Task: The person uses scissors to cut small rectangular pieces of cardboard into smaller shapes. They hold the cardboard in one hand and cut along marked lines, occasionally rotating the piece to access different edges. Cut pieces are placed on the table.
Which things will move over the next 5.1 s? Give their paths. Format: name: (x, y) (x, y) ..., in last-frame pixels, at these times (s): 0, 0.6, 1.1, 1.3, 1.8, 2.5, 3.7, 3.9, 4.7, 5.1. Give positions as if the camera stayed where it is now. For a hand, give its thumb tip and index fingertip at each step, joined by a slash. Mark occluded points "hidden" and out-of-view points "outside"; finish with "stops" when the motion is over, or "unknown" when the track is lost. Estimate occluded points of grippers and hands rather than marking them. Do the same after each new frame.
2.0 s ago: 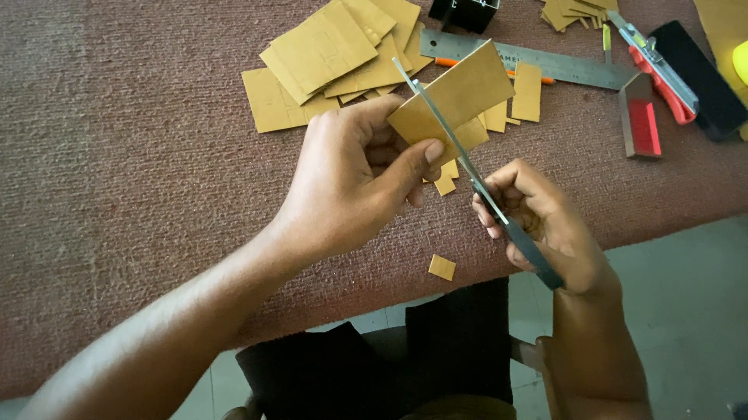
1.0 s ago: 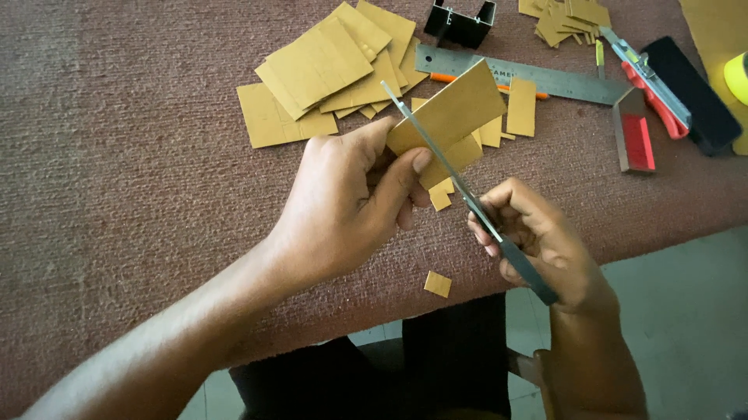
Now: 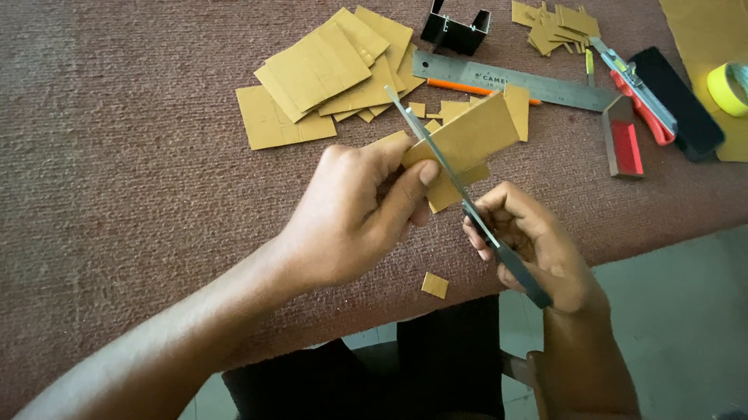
small tan cardboard card: (463, 142) (451, 117) (454, 124) (457, 125) (460, 126) (462, 136) (429, 140) (409, 165) (406, 159) (406, 159)
left hand: (431, 168)/(415, 204) (421, 146)/(405, 191) (424, 153)/(410, 189) (422, 166)/(409, 184) (426, 172)/(392, 197) (429, 177)/(421, 197) (448, 189)/(444, 217) (446, 200)/(449, 217) (446, 196)/(449, 223) (444, 197)/(431, 233)
right hand: (498, 262)/(472, 233) (514, 278)/(473, 233) (493, 271)/(473, 233) (492, 262)/(473, 233) (484, 263)/(477, 237) (478, 261)/(477, 242) (503, 276)/(475, 222) (497, 272)/(474, 225) (498, 282)/(472, 228) (500, 283)/(472, 227)

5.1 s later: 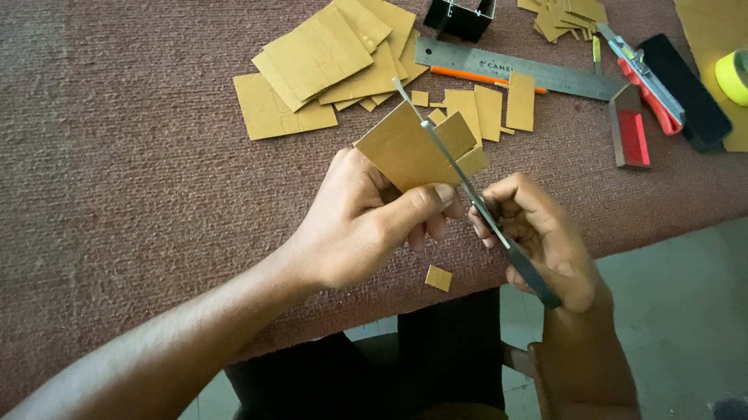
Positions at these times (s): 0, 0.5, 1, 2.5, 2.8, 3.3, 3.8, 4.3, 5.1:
black-handled scissors: (471, 191) (469, 189) (466, 191) (498, 177) (516, 180) (504, 183) (472, 197) (487, 183) (481, 189)
small tan cardboard card: (411, 149) (411, 149) (405, 142) (398, 123) (396, 121) (423, 136) (405, 148) (442, 107) (457, 193)
tiny cardboard square: hidden hidden hidden hidden hidden hidden (157, 96) (165, 56) (165, 56)
left hand: (451, 188)/(437, 226) (451, 187)/(439, 221) (443, 187)/(444, 214) (435, 149)/(433, 169) (440, 161)/(438, 183) (378, 137)/(376, 141) (362, 65)/(379, 38) (402, 112)/(415, 48) (449, 193)/(430, 158)
right hand: (507, 277)/(477, 219) (502, 272)/(477, 223) (491, 258)/(480, 229) (515, 257)/(489, 210) (551, 258)/(498, 211) (538, 264)/(501, 220) (505, 266)/(478, 224) (507, 250)/(486, 214) (507, 273)/(483, 216)

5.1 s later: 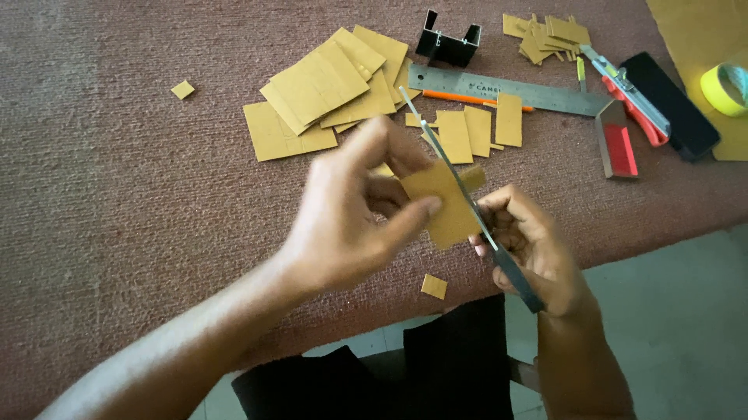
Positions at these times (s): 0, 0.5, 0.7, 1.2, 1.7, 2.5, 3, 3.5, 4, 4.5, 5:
black-handled scissors: (470, 201) (470, 199) (468, 196) (470, 199) (477, 206) outside (712, 265) (703, 267) (700, 267) stops
small tan cardboard card: (443, 203) (440, 207) (438, 204) (442, 210) (438, 206) (444, 162) (454, 198) (501, 185) (504, 198) (504, 198) hidden
bunch of cardboard rectangles: hidden hidden hidden hidden hidden hidden hidden hidden hidden (431, 132) (469, 176)
tiny cardboard square: hidden hidden hidden hidden hidden hidden hidden (373, 194) (342, 191) (312, 188) (312, 188)
left hand: (436, 204)/(417, 172) (435, 200)/(416, 174) (432, 198)/(415, 172) (437, 202)/(422, 178) (432, 192)/(413, 167) (386, 157)/(423, 150) (427, 221)/(436, 181) (437, 201)/(472, 156) (421, 206)/(469, 146) (433, 148)/(454, 106) (455, 188)/(443, 175)
right hand: (494, 277)/(474, 226) (490, 269)/(474, 229) (488, 270)/(471, 228) (487, 280)/(470, 223) (493, 285)/(469, 213) (722, 307)/(656, 249) (681, 326)/(622, 259) (671, 326)/(616, 263) (667, 325)/(613, 261) (667, 329)/(609, 263) (661, 329)/(605, 264)

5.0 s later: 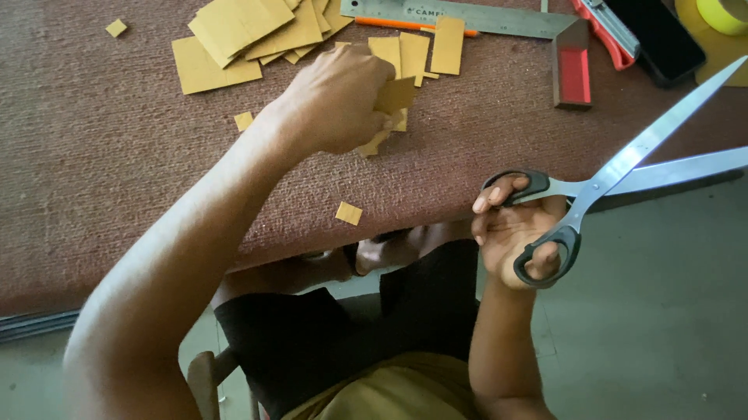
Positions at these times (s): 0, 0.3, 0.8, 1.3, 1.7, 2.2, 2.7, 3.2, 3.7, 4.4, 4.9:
small cardboard rectangle: (448, 45) (448, 45) (448, 45) (448, 45) (481, 45) hidden hidden hidden hidden hidden hidden
small cardboard rectangle: (386, 56) (386, 56) (407, 52) hidden hidden hidden hidden hidden hidden hidden hidden
small cardboard rectangle: (414, 57) (414, 57) (414, 57) (455, 73) hidden hidden hidden hidden hidden hidden hidden
bunch of cardboard rectangles: (392, 103) (376, 56) (406, 55) (451, 73) (476, 60) (480, 98) (501, 53) (502, 97) (160, 126) (106, 172) (106, 172)
tiny cardboard square: (348, 213) (348, 213) (348, 213) (348, 213) (348, 213) (348, 213) (348, 213) (348, 213) (348, 213) (354, 137) (358, 137)
left hand: (377, 116)/(365, 103) (371, 49)/(369, 1) (393, 73)/(397, 31) (453, 91)/(432, 5) (453, 71)/(473, 4) (440, 113)/(473, 70) (484, 77)/(489, 35) (488, 122)/(490, 71) (172, 141)/(150, 134) (379, 140)/(332, 50) (330, 48)/(300, 46)
right hand: (553, 247)/(520, 189) (556, 248)/(520, 189) (557, 248)/(521, 187) (556, 253)/(535, 184) (558, 252)/(532, 184) (559, 251)/(523, 188) (558, 251)/(523, 188) (558, 253)/(527, 189) (556, 251)/(524, 186) (544, 250)/(516, 187) (544, 250)/(517, 188)

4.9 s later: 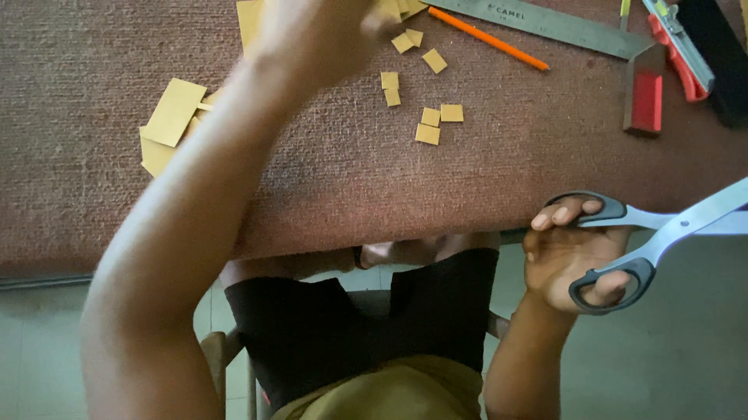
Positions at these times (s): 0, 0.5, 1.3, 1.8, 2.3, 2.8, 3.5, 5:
black-handled scissors: (685, 223) (683, 221) (683, 220) (680, 232) (677, 230) (380, 263) (345, 257) (330, 277)
large marked cardboard card: hidden hidden hidden hidden (363, 97) (299, 291) (219, 271) (205, 297)
left hand: (409, 38)/(379, 30) (325, 30)/(272, 53) unknown
right hand: (624, 282)/(592, 212) (623, 278)/(592, 210) (623, 277)/(593, 211) (622, 282)/(591, 217) (627, 278)/(596, 225) (378, 334)/(365, 282) (342, 326)/(347, 269) (326, 352)/(331, 295)

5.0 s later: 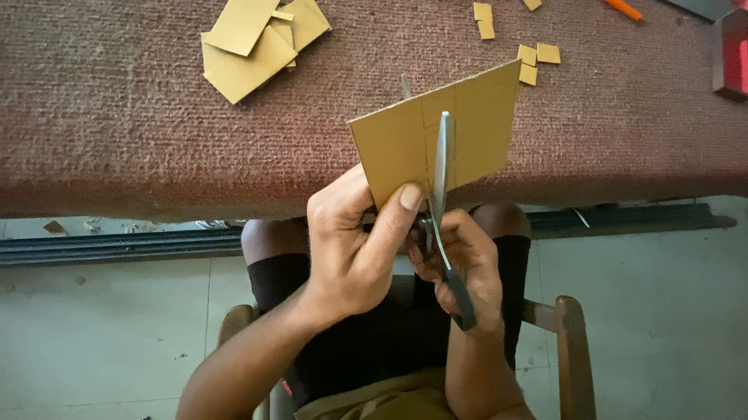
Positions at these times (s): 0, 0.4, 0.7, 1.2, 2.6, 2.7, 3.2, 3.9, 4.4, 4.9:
black-handled scissors: (434, 215) (427, 218) (437, 233) (438, 236) (450, 237) (450, 236) (439, 224) (435, 259) (469, 240) (476, 241)
large marked cardboard card: (437, 134) (429, 145) (439, 176) (448, 182) (472, 201) (473, 200) (352, 118) (346, 168) (422, 195) (426, 221)
left hand: (407, 186)/(391, 224) (394, 196)/(383, 223) (401, 197)/(390, 225) (409, 202)/(397, 228) (437, 211)/(432, 236) (436, 210)/(435, 235) (355, 179)/(304, 180) (346, 187)/(350, 176) (431, 204)/(420, 211) (439, 228)/(411, 253)
right hand: (445, 297)/(421, 244) (432, 293)/(422, 254) (443, 309)/(420, 261) (427, 297)/(425, 264) (438, 301)/(432, 255) (438, 302)/(430, 254) (443, 233)/(431, 236) (465, 342)/(428, 279) (488, 316)/(466, 263) (514, 330)/(470, 269)

